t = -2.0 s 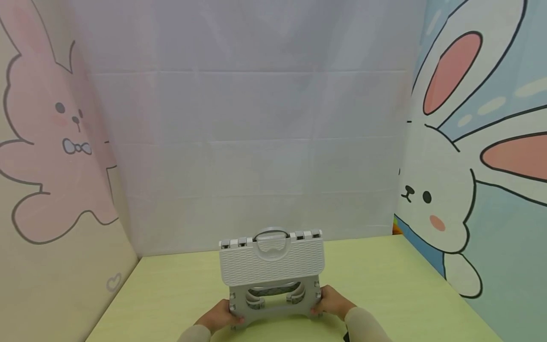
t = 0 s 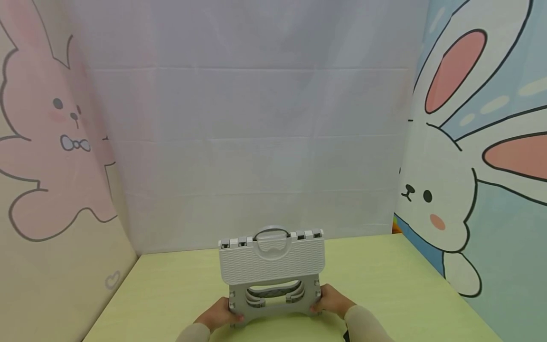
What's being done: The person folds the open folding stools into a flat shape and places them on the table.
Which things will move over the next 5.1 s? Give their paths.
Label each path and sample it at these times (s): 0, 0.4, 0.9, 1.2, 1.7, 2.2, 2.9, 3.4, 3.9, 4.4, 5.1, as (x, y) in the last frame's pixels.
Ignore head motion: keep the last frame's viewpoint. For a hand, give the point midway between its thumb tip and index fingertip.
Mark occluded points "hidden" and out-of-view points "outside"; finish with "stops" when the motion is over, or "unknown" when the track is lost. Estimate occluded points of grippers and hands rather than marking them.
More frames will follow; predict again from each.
left hand: (243, 314) (243, 313) (243, 314) (243, 314) (238, 318) (237, 319) (234, 317) (233, 307) stops
right hand: (310, 306) (311, 307) (310, 306) (310, 307) (309, 307) (309, 306) (312, 308) (316, 293) (314, 298) stops

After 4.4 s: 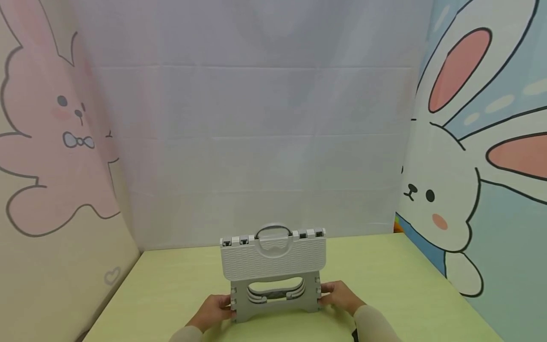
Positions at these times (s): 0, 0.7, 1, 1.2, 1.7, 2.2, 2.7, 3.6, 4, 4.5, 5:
left hand: (235, 308) (236, 308) (235, 308) (235, 308) (236, 309) (242, 296) (240, 301) (240, 298) (240, 302) (240, 305) (239, 307)
right hand: (315, 297) (316, 297) (316, 297) (316, 297) (315, 296) (307, 283) (309, 286) (311, 287) (311, 290) (312, 294) (312, 297)

